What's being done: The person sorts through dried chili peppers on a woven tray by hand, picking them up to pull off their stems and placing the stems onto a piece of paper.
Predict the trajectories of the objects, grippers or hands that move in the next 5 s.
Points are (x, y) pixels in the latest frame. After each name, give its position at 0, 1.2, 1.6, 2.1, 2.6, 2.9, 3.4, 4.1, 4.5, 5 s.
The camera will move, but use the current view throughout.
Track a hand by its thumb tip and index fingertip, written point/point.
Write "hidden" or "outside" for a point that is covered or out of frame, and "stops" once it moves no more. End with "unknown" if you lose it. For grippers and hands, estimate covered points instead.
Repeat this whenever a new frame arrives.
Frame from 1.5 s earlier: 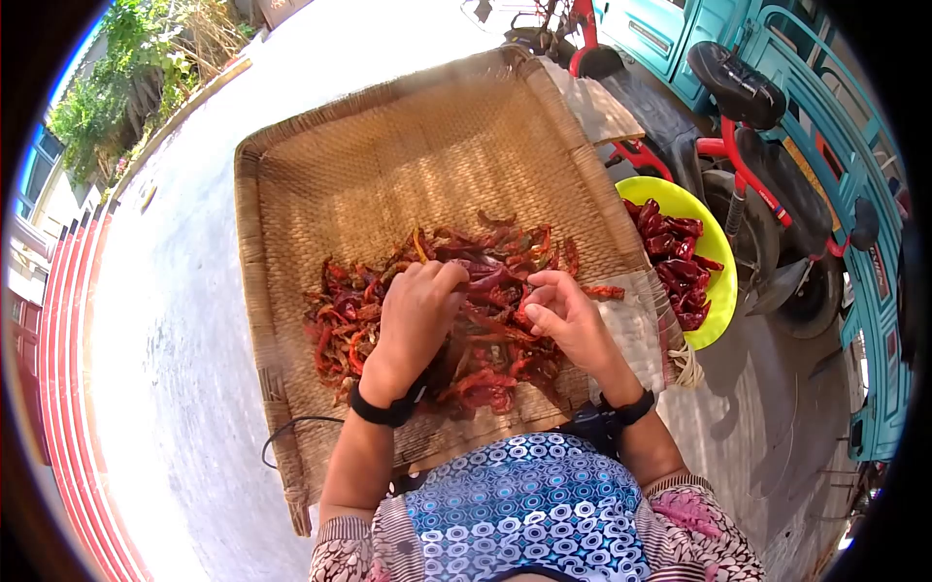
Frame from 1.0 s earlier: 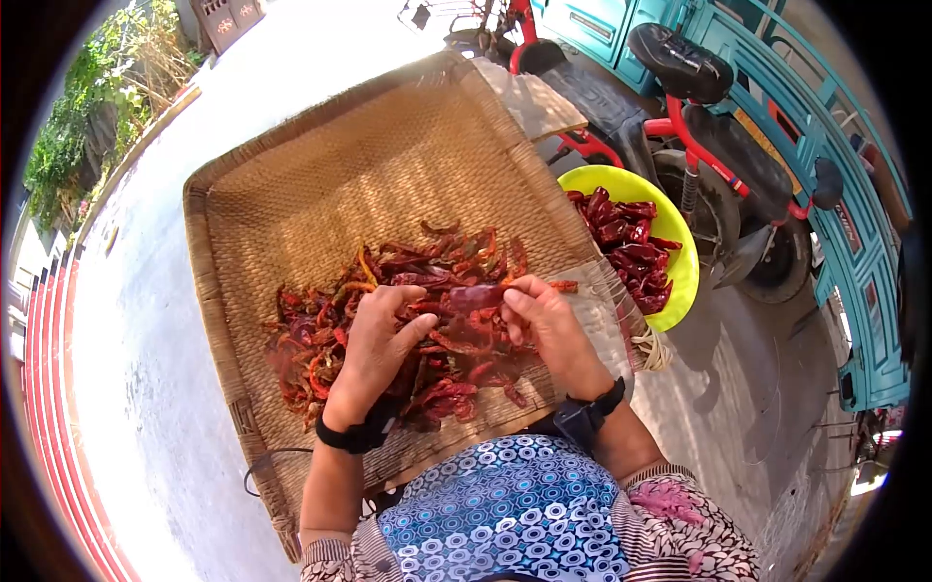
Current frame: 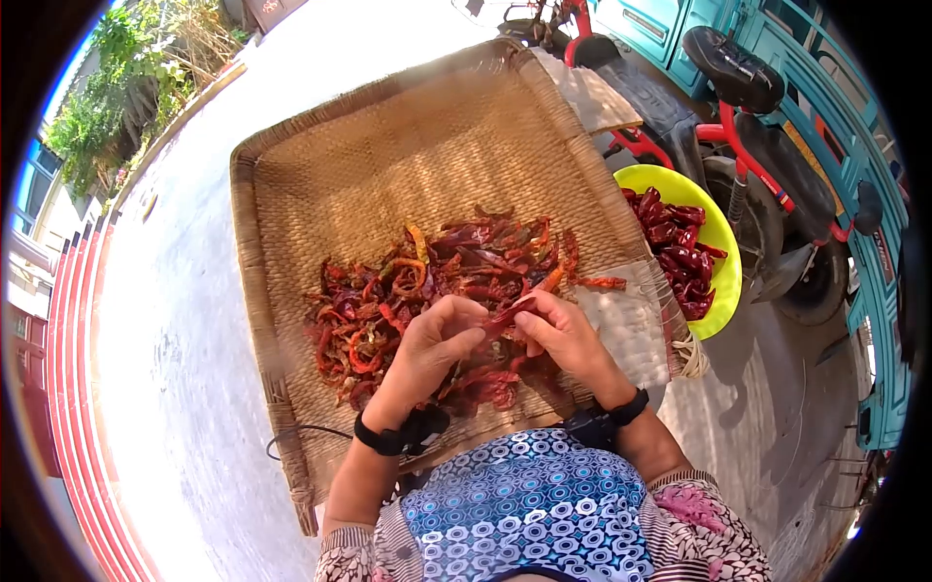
dark red dried chili: (502, 319) (509, 304) (605, 250) hidden hidden hidden hidden hidden hidden hidden
dark red dried chili: hidden hidden hidden hidden (399, 297) (382, 311) (377, 317) (481, 365) (571, 289) hidden
dark red dried chili: hidden hidden hidden hidden hidden hidden (396, 344) (396, 344) (403, 339) (412, 323)
left hand: (482, 331)/(486, 314) (476, 332)/(492, 318) (384, 327)/(386, 301) (339, 321)/(333, 312) (441, 343)/(444, 306) (428, 362)/(409, 345) (359, 326)/(354, 302) (468, 364)/(461, 354) (403, 342)/(396, 325) (398, 351)/(386, 339)
right hand: (517, 319)/(509, 311) (531, 301)/(527, 281) (630, 255)/(614, 253) (614, 266)/(601, 258) (572, 285)/(560, 280) (577, 286)/(567, 280) (575, 289)/(564, 284) (497, 372)/(488, 358) (575, 293)/(565, 291) (615, 278)/(596, 266)

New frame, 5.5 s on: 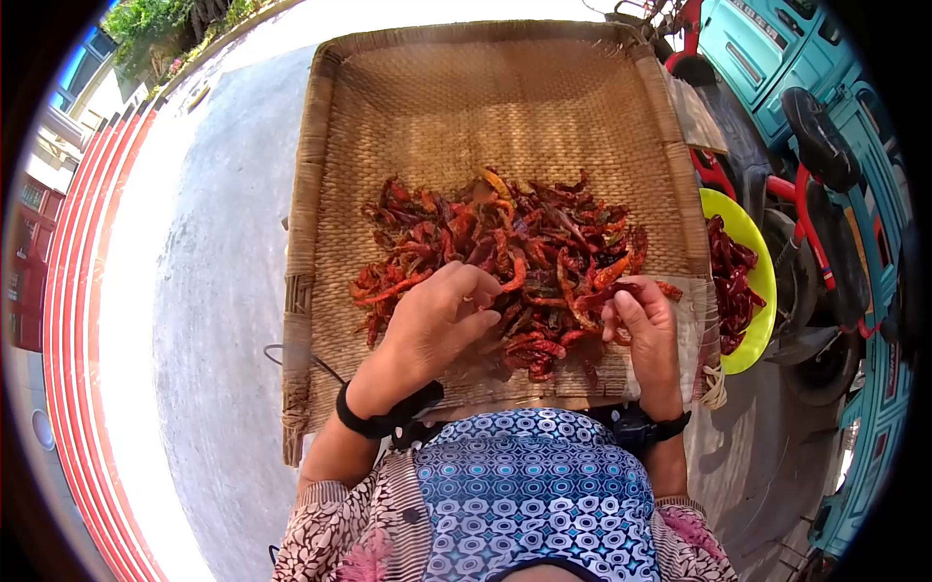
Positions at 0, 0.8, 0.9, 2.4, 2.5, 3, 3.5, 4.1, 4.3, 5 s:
dark red dried chili: (597, 298) (533, 341) (536, 344) (597, 265) (677, 254) hidden hidden hidden hidden hidden
left hand: (492, 317)/(493, 294) (527, 352)/(529, 334) (533, 359)/(531, 338) (467, 302)/(464, 267) (437, 302)/(435, 276) (437, 305)/(429, 293) (436, 213)/(441, 200) (530, 319)/(540, 274) (553, 338)/(565, 281) (531, 344)/(556, 305)
right hand: (623, 289)/(612, 288) (551, 338)/(549, 325) (547, 335)/(546, 328) (613, 277)/(606, 277) (688, 265)/(679, 263) (710, 284)/(699, 273) (668, 280)/(658, 273) (555, 321)/(555, 298) (560, 323)/(560, 312) (663, 305)/(670, 285)

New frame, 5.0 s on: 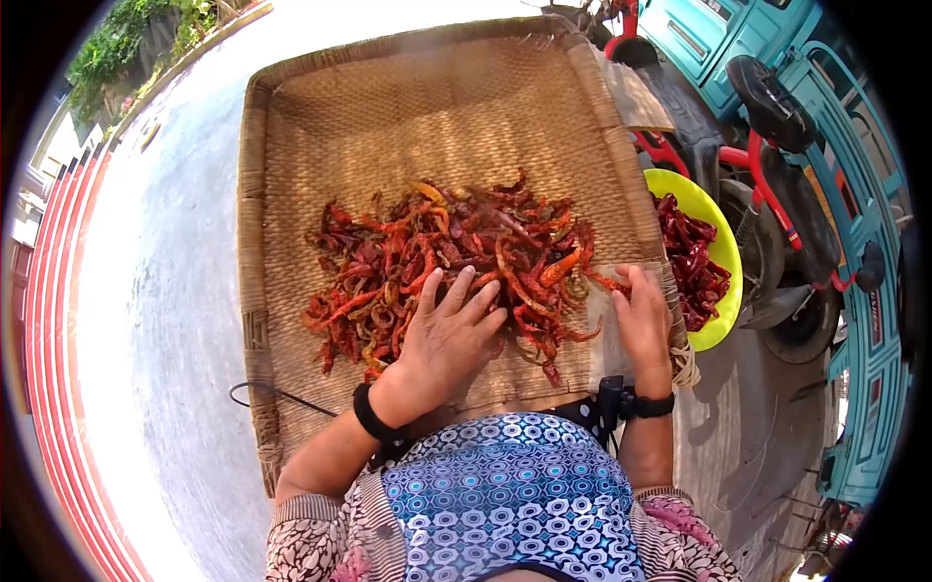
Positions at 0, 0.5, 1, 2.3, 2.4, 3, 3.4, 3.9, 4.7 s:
wrinkled orange-red chili: (609, 284) (547, 315) (710, 248) hidden hidden hidden hidden hidden hidden
shriveled brownish chili: hidden hidden hidden (590, 274) (597, 279) (563, 307) (645, 246) hidden hidden
bright orange chili: (561, 268) (561, 268) (561, 268) (561, 268) (561, 268) (561, 268) (561, 268) (559, 290) hidden
left hand: (485, 352)/(504, 310) (524, 314)/(538, 294) (531, 335)/(552, 303) outside outside (550, 329)/(562, 284) (550, 314)/(558, 288) (540, 320)/(550, 295) (537, 312)/(544, 290)
right hand: (617, 293)/(623, 272) (559, 329)/(558, 308) (699, 273)/(697, 263) (610, 279)/(612, 266) (615, 285)/(621, 271) (570, 320)/(577, 302) (666, 270)/(665, 263) (579, 297)/(576, 282) (610, 292)/(605, 280)

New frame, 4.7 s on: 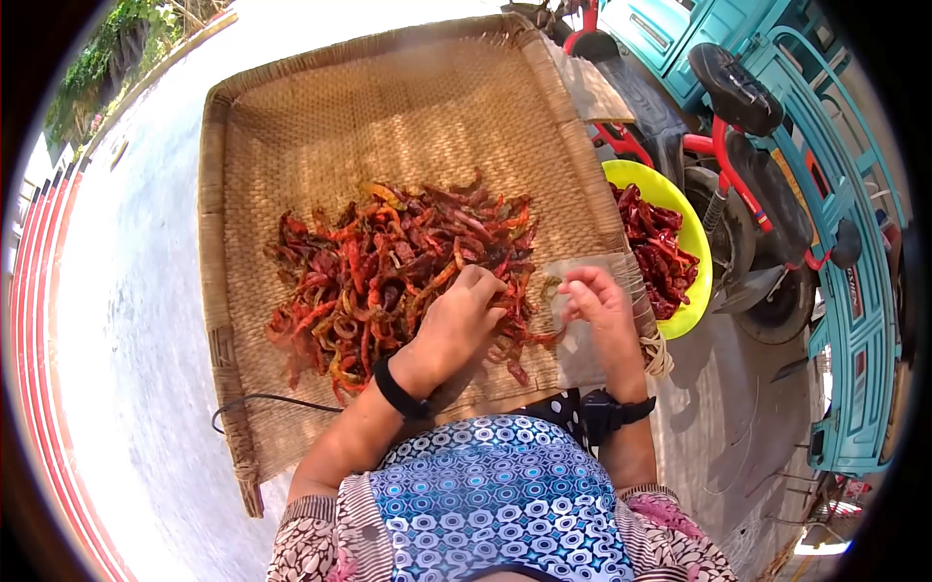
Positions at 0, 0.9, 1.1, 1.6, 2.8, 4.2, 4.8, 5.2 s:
slender red-orange chili: hidden (550, 262) (661, 221) hidden hidden hidden hidden hidden
small orange chili: hidden (484, 280) (479, 278) (497, 313) hidden hidden hidden hidden
orange dried chili: hidden hidden hidden hidden hidden (507, 286) (509, 309) (621, 231)
left hand: (497, 312)/(503, 289) (485, 284)/(489, 270) (484, 277)/(485, 265) (479, 270)/(478, 275) (484, 285)/(481, 271) (490, 292)/(490, 280) (491, 291)/(488, 281) (485, 319)/(480, 304)
right hand: (572, 287)/(565, 275) (587, 273)/(576, 275) (661, 253)/(641, 241) (516, 317)/(510, 319) (511, 327)/(510, 315) (523, 298)/(519, 284) (524, 321)/(519, 322) (626, 256)/(614, 247)

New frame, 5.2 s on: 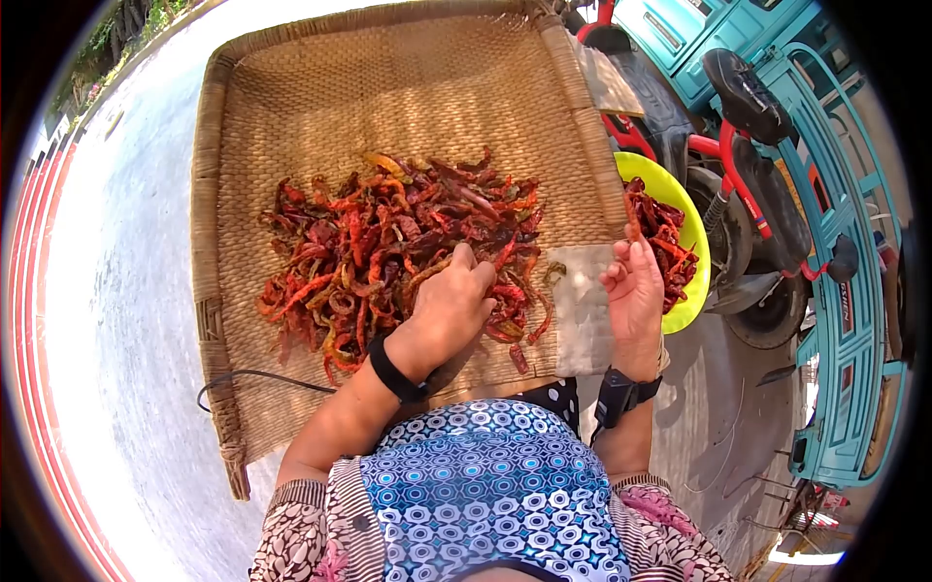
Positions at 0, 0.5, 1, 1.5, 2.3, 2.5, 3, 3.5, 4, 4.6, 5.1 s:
curved bright red chili: hidden (512, 279) (504, 293) (540, 248) hidden hidden hidden hidden hidden hidden hidden
thin dark red chili: hidden hidden hidden hidden (514, 299) (515, 291) (525, 269) hidden hidden hidden hidden
thin orange-red chili: hidden hidden hidden hidden hidden hidden hidden hidden (501, 280) (648, 220) hidden
left hand: (488, 300)/(485, 285) (489, 281)/(484, 274) (489, 288)/(487, 280) (506, 293)/(492, 288) (509, 311)/(503, 297) (506, 298)/(504, 286) (497, 281)/(500, 264) (445, 265)/(440, 260) (487, 270)/(488, 261) (477, 283)/(490, 270) (489, 283)/(483, 279)
right hand: (635, 247)/(623, 237) (531, 297)/(528, 293) (517, 312)/(510, 314) (569, 266)/(556, 275) (524, 295)/(527, 297) (527, 294)/(527, 303) (546, 276)/(536, 287) (593, 260)/(581, 251) (512, 293)/(506, 301) (646, 249)/(629, 242) (516, 303)/(516, 293)

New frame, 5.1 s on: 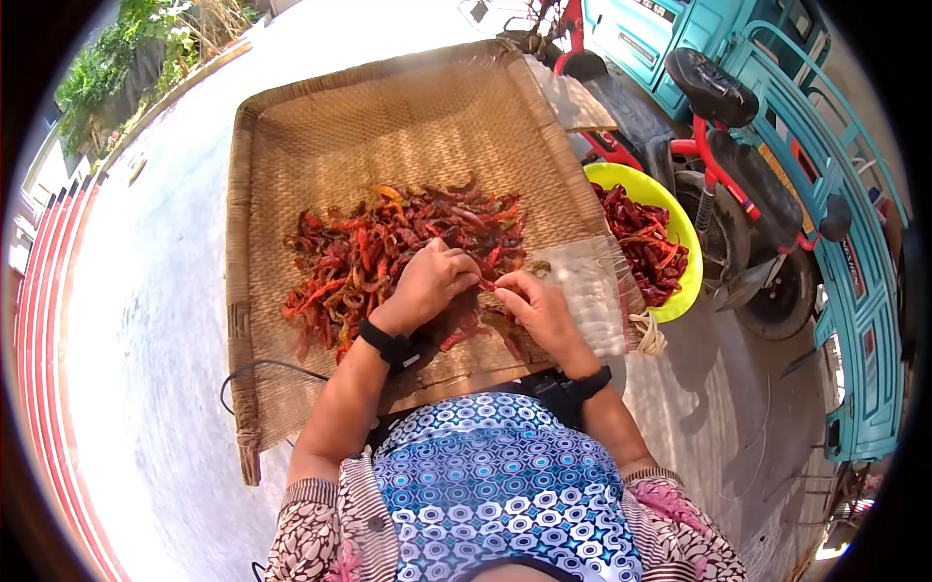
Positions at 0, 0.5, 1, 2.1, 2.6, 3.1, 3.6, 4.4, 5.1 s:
small red chili: (488, 285) (507, 275) hidden hidden hidden hidden hidden hidden hidden
small yellow-orange chili: hidden hidden hidden (506, 291) (497, 296) (525, 272) hidden hidden hidden
thin curved red chili: (530, 315) (530, 315) (530, 315) (530, 315) (525, 318) (519, 322) (513, 326) (522, 308) (492, 301)
left hand: (475, 277)/(471, 275) (484, 282)/(484, 279) (483, 287)/(486, 280) (477, 292)/(481, 282) (479, 299)/(486, 287) (475, 303)/(481, 292) (475, 313)/(475, 304) (477, 299)/(479, 287) (479, 311)/(480, 299)
right hand: (500, 291)/(501, 286) (521, 277)/(516, 284) (546, 270)/(552, 252) (540, 289)/(538, 286) (512, 302)/(512, 295) (546, 277)/(541, 273) (511, 309)/(508, 300) (594, 248)/(593, 239) (496, 301)/(503, 294)

